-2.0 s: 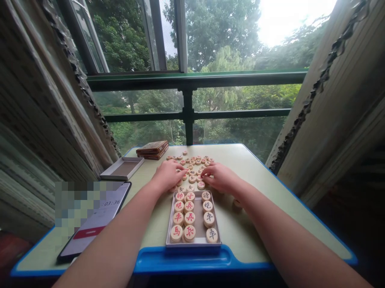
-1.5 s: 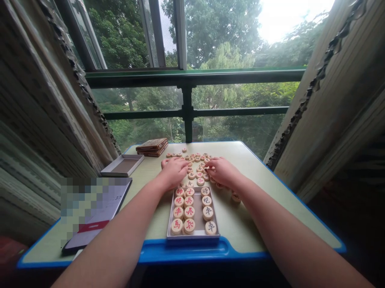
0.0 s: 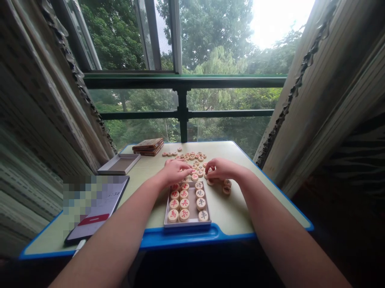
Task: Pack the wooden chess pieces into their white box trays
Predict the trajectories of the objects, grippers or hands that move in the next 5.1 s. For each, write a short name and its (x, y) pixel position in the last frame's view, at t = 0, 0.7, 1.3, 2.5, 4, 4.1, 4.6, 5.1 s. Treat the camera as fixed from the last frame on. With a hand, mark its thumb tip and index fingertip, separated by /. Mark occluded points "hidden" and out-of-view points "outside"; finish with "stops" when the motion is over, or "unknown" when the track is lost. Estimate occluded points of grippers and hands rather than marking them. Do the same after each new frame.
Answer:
round wooden chess piece with black horse character: hidden (201, 166) (194, 162) (202, 215) stops
left hand: (193, 170)/(193, 173) (192, 168)/(192, 167) (195, 164)/(195, 159) (195, 162)/(193, 166) (185, 163)/(183, 166) (184, 164)/(183, 165) (179, 163)/(181, 163) (172, 166)/(178, 163)
right hand: (208, 177)/(205, 174) (199, 169)/(203, 167) (196, 165)/(193, 160) (206, 225)/(201, 212) (216, 200)/(214, 202) (222, 192)/(218, 189) (227, 195)/(222, 192) (216, 187)/(216, 182)

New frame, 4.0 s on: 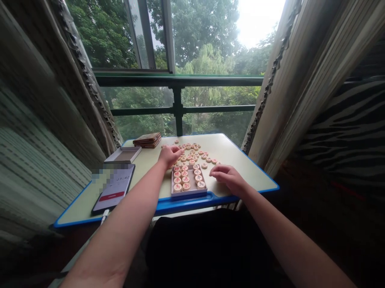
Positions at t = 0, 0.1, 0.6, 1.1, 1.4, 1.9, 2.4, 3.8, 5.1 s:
round wooden chess piece with black character: hidden hidden hidden hidden hidden hidden (196, 149) (190, 167) (191, 169)
left hand: (185, 150)/(183, 153) (184, 151)/(182, 152) (179, 151)/(180, 151) (172, 155)/(178, 153) (171, 153)/(176, 148) (174, 145)/(177, 143) (178, 145)/(180, 147) (182, 167)/(189, 157) (183, 165)/(188, 157)
right hand: (212, 172)/(210, 175) (216, 167)/(213, 167) (220, 172)/(216, 170) (211, 166)/(211, 163) (203, 144)/(200, 144) (194, 144)/(192, 141) (198, 148)/(196, 147) (190, 167)/(187, 165) (190, 171)/(188, 168)

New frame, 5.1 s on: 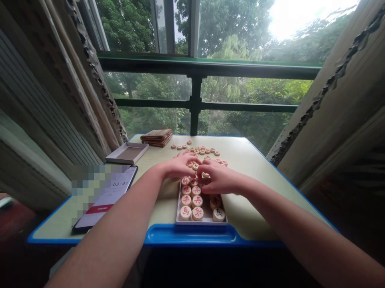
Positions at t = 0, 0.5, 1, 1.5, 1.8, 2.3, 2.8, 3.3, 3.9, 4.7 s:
left hand: (195, 177)/(201, 166) (192, 176)/(201, 167) (191, 174)/(200, 165) (190, 170)/(200, 156) (191, 170)/(199, 155) (192, 168)/(199, 156) (190, 166)/(197, 154) (181, 160)/(188, 154) (194, 160)/(193, 159) (188, 155)/(190, 156)
right hand: (204, 188)/(201, 183) (206, 189)/(201, 186) (207, 189)/(201, 189) (205, 190)/(203, 187) (205, 189)/(202, 186) (205, 183)/(201, 180) (206, 190)/(201, 188) (215, 159)/(210, 158) (223, 155)/(218, 155) (215, 164)/(210, 158)

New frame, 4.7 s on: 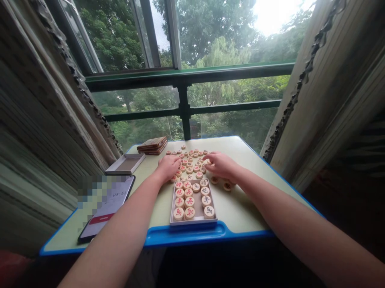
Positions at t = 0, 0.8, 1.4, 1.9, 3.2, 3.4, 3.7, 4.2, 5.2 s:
round wooden chess piece with black character: hidden hidden hidden hidden (201, 159) (198, 158) (198, 159) (196, 181) (193, 182)
left hand: (180, 160)/(184, 161) (181, 155)/(182, 154) (183, 154)/(184, 154) (181, 151)/(185, 156) (192, 156)/(191, 155) (197, 157)/(197, 160) (196, 156)/(196, 161) (189, 165)/(190, 165) (191, 163)/(189, 167)
right hand: (206, 165)/(202, 160) (207, 155)/(209, 140) (196, 161)/(194, 152) (199, 162)/(199, 163) (202, 157)/(201, 156) (199, 157)/(197, 155) (197, 162)/(194, 156) (195, 186)/(194, 181) (192, 185)/(188, 181)

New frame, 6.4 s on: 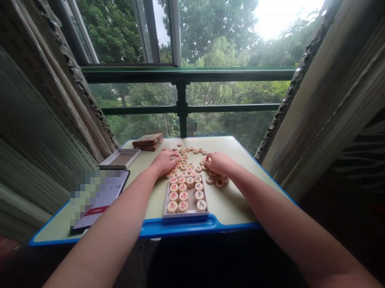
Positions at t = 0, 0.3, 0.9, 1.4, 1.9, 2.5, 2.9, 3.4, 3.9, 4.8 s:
round wooden chess piece with black character: (190, 182) (190, 182) (190, 182) (190, 182) (190, 182) (190, 182) (190, 182) (190, 182) (191, 185) (193, 167)
left hand: (179, 158)/(180, 155) (184, 161)/(183, 155) (180, 160)/(179, 155) (181, 159)/(179, 159) (176, 156)/(177, 156) (172, 156)/(178, 155) (172, 157)/(178, 156) (172, 157)/(178, 157) (173, 157)/(178, 154) (190, 167)/(189, 169)
right hand: (205, 161)/(207, 160) (207, 161)/(205, 160) (211, 152)/(208, 154) (201, 162)/(199, 161) (207, 157)/(202, 157) (209, 157)/(208, 156) (210, 152)/(206, 153) (204, 153)/(203, 151) (189, 189)/(187, 183) (189, 174)/(189, 168)

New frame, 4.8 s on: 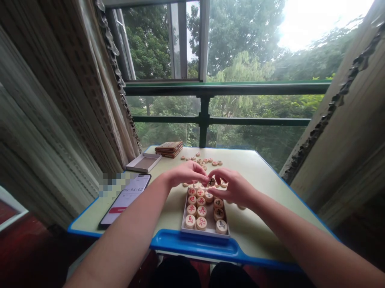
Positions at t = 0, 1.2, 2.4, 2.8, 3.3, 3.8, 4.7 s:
round wooden chess piece with black character: (212, 182) (211, 200) (210, 201) (209, 204) (209, 206) (210, 207) hidden
left hand: (211, 182)/(209, 183) (192, 162)/(197, 162) (193, 166)/(198, 166) (193, 166)/(198, 166) (193, 167)/(198, 166) (193, 167)/(198, 167) (195, 167)/(197, 169)
right hand: (209, 189)/(209, 182) (210, 204)/(210, 200) (213, 202)/(209, 205) (214, 203)/(208, 206) (213, 202)/(208, 205) (212, 208)/(211, 213) (211, 219)/(214, 222)

